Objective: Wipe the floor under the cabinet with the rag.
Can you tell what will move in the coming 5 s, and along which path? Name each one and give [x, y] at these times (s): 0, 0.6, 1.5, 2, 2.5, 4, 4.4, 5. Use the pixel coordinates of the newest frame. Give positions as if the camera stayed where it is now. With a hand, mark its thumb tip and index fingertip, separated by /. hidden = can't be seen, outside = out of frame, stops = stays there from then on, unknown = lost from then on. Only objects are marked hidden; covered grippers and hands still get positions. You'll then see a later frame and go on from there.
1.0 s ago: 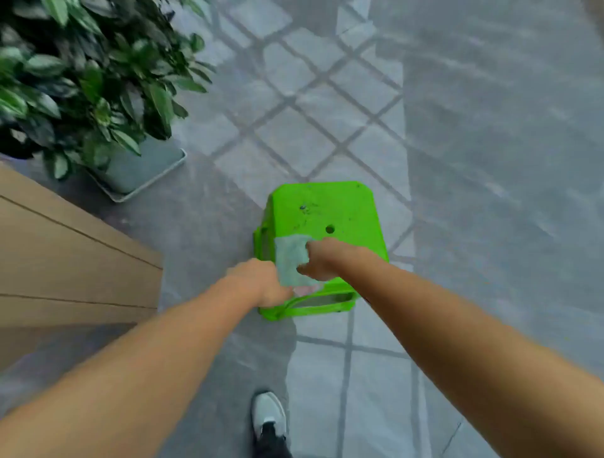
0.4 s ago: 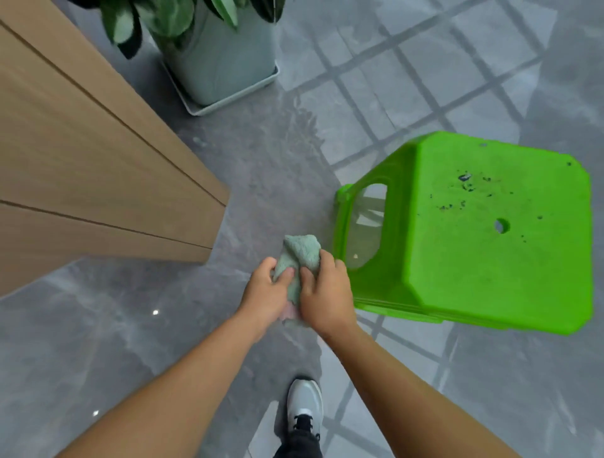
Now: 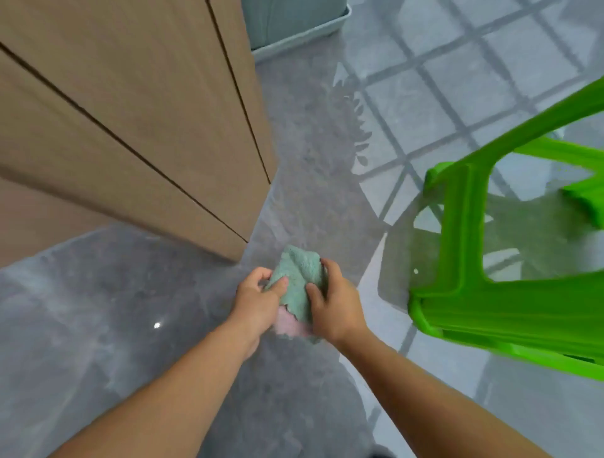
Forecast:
green and pink rag: [297, 288] [275, 240] [241, 277] [181, 300] [96, 266] [224, 294] [284, 234] [296, 187]
left hand: [287, 281]/[284, 287] [235, 294]/[186, 281] [239, 313]/[177, 288] [169, 339]/[127, 340] [175, 336]/[131, 339] [190, 315]/[146, 337] [198, 314]/[153, 337] [193, 314]/[149, 338]
right hand: [311, 284]/[319, 260] [264, 246]/[267, 212] [231, 286]/[247, 250] [176, 308]/[172, 274] [84, 268]/[74, 246] [229, 304]/[211, 279] [289, 237]/[265, 224] [290, 181]/[305, 165]

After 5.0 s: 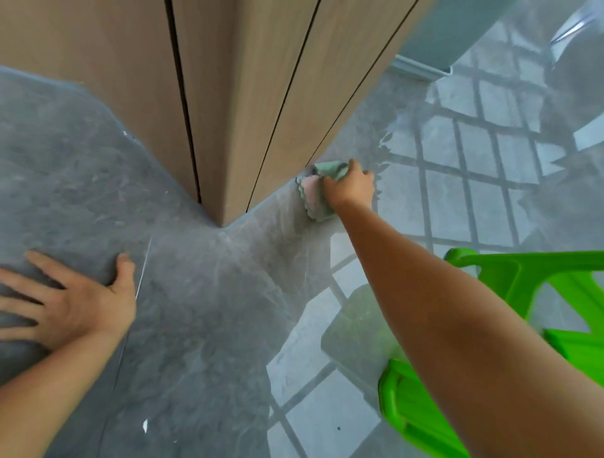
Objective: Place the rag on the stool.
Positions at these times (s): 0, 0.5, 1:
green and pink rag: [326, 187] outside hidden

